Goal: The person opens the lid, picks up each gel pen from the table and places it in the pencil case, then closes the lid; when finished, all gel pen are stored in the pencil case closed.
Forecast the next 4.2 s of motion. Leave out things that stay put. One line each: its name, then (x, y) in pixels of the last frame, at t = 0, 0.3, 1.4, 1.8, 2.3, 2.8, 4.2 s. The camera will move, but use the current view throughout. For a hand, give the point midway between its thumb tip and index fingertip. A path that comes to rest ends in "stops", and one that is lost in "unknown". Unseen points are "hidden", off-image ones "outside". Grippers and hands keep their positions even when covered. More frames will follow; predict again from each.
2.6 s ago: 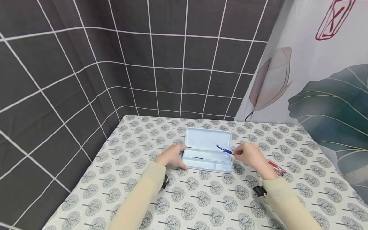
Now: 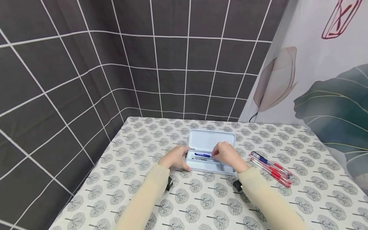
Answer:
right hand: (216, 158) (216, 160) (215, 156) (217, 157) (219, 158) (223, 156) (237, 158)

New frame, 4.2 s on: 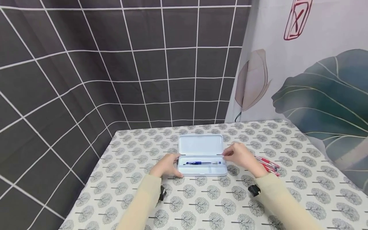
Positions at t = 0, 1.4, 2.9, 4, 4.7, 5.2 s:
right hand: (226, 158) (241, 165) (255, 169) (260, 169) (259, 169) (256, 165)

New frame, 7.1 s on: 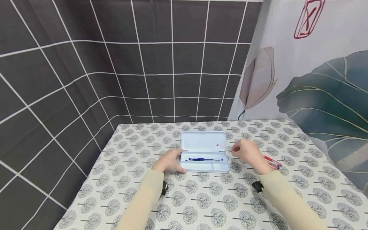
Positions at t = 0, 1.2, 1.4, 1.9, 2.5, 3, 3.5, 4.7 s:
red gel pen: (231, 151) (218, 152) (215, 152) (207, 156) (204, 157) (203, 159) stops
right hand: (235, 153) (222, 153) (219, 153) (212, 156) (207, 157) (207, 159) (207, 159) (214, 157)

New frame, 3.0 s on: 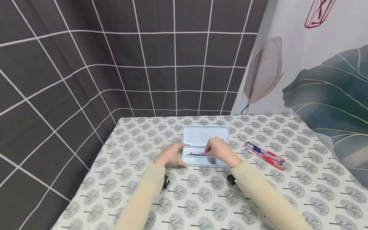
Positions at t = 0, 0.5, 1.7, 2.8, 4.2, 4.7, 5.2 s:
right hand: (209, 155) (209, 155) (216, 153) (231, 151) (246, 153) (252, 155) (257, 155)

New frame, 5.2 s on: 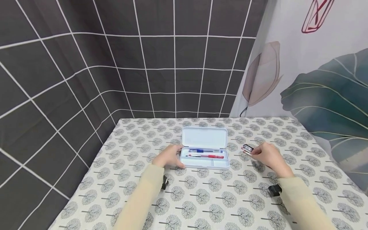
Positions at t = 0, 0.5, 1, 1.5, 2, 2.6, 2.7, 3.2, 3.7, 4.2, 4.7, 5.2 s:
red gel pen: (259, 159) (259, 159) (259, 159) (253, 158) (252, 158) (250, 154) (249, 153) (241, 150) (230, 148) (221, 148) (217, 146) (209, 146)
right hand: (255, 157) (259, 159) (261, 161) (261, 160) (260, 161) (254, 157) (254, 156) (245, 152) (235, 149) (227, 148) (221, 147) (214, 147)

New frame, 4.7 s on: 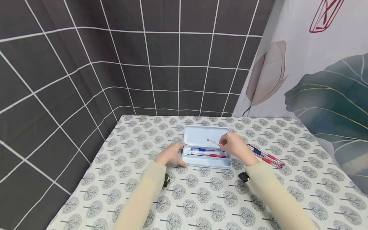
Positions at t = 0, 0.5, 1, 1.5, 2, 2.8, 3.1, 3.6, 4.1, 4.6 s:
red gel pen: (220, 145) (213, 145) (206, 149) (205, 151) (208, 152) stops
right hand: (224, 146) (217, 147) (211, 150) (210, 152) (212, 149) (216, 148) (219, 148) (228, 147) (237, 148) (246, 151)

